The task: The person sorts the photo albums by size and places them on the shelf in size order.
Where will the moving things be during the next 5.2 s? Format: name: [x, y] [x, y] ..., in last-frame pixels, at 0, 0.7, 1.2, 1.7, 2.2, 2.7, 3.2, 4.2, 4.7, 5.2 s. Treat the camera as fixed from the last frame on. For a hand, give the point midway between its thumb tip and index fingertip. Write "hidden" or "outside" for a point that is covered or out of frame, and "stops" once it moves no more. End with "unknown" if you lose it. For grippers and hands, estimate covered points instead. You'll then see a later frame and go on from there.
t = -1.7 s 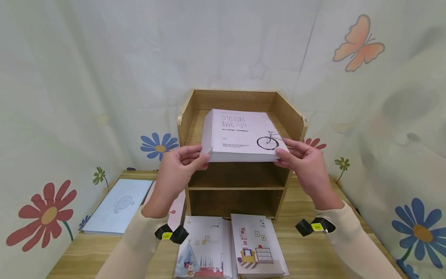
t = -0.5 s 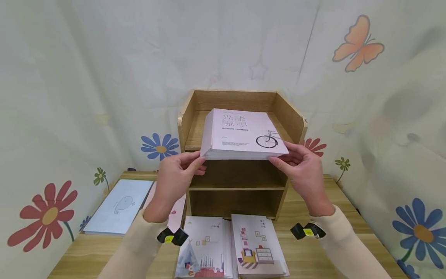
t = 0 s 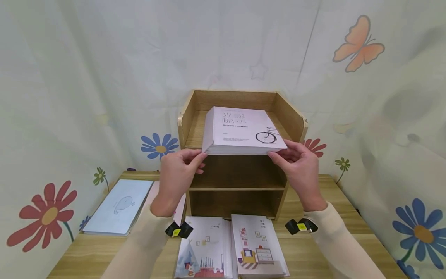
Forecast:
left hand: [203, 154] [204, 152] [203, 150] [203, 150] [203, 152] [203, 165] [207, 184] [215, 217] [219, 233] [223, 242]
right hand: [269, 147] [267, 144] [267, 142] [267, 142] [269, 144] [272, 154] [269, 167] [268, 200] [264, 217] [263, 231]

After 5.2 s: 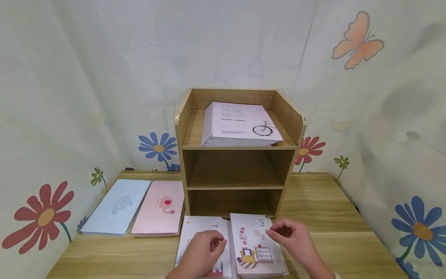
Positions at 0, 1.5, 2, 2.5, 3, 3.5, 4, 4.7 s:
left hand: [222, 241] [210, 242] [193, 237] [166, 229] [146, 224] [138, 222] stops
right hand: [263, 229] [243, 233] [228, 227] [215, 223] [208, 217] [199, 211] [189, 211] [178, 211]

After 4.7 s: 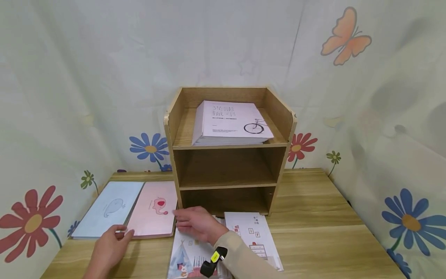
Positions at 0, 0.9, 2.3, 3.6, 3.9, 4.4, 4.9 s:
left hand: [128, 227] [128, 225] [127, 226] [125, 224] [123, 223] [123, 217] [129, 214]
right hand: [172, 211] [160, 207] [157, 207] [157, 207] [156, 207] [158, 209] [158, 211]

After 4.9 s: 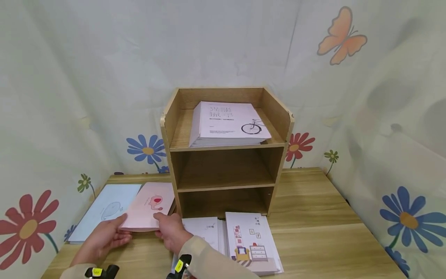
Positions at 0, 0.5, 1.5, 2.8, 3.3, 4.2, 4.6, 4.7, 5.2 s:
pink elephant album: [149, 205] [149, 204] [149, 205] [148, 209] [147, 210] [144, 212] stops
left hand: [127, 217] [126, 212] [126, 211] [125, 217] [123, 219] [121, 224] stops

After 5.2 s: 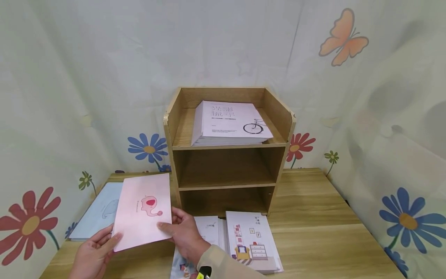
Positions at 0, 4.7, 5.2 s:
pink elephant album: [143, 210] [149, 229] [158, 226]
right hand: [159, 213] [171, 237] [179, 236]

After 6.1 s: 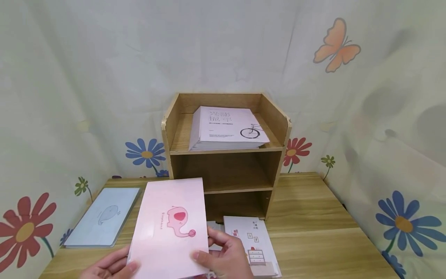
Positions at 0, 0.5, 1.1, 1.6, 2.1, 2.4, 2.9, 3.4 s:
pink elephant album: [171, 226] [180, 225] [194, 223] [200, 221] [205, 216] [205, 211] [205, 204] [206, 199]
left hand: [136, 248] [148, 246] [160, 244] [168, 240] [173, 235] [175, 230] [176, 221] [178, 214]
right hand: [192, 236] [202, 233] [213, 233] [220, 232] [224, 226] [225, 220] [223, 212] [222, 206]

